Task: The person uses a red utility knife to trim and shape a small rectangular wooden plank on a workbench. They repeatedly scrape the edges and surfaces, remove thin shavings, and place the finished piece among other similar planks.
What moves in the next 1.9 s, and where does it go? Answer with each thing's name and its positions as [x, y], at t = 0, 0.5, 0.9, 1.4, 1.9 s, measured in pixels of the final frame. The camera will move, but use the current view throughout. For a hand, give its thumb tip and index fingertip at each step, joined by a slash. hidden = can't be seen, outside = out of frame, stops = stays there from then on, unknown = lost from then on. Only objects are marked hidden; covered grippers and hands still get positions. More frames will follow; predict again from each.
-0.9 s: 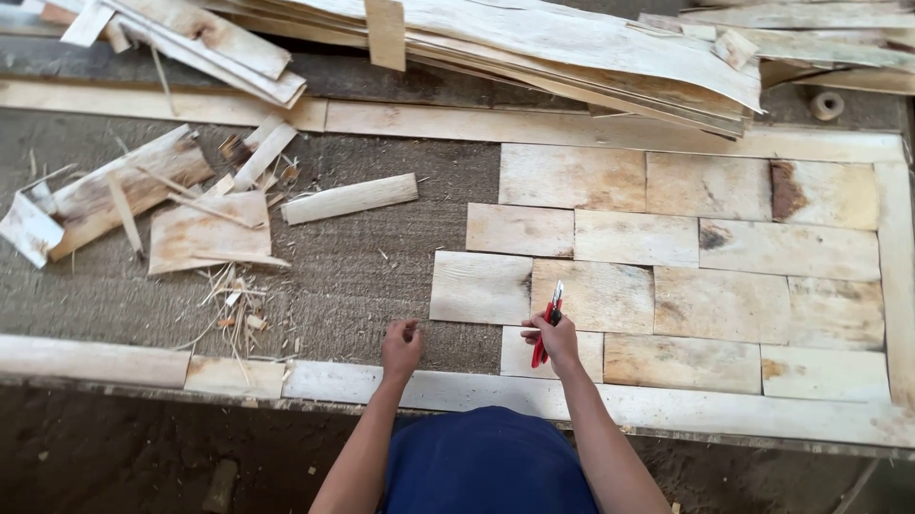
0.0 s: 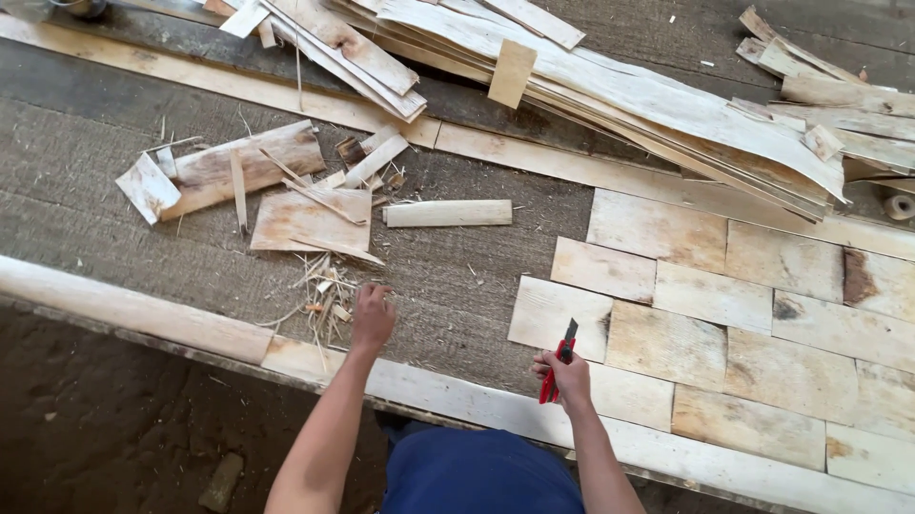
red utility knife: [559, 361] [484, 359] [466, 310] [468, 205] [476, 205]
wide rectangular wood veneer piece: [312, 221] [312, 221] [292, 205] [234, 191] [241, 196]
left hand: [386, 304]/[392, 293] [369, 255]/[372, 225] [348, 233]/[349, 226] [213, 145]/[213, 147] [222, 152]/[223, 156]
right hand: [540, 352]/[544, 356] [470, 341]/[470, 364] [452, 292]/[447, 311] [441, 210]/[488, 207] [448, 214]/[491, 215]

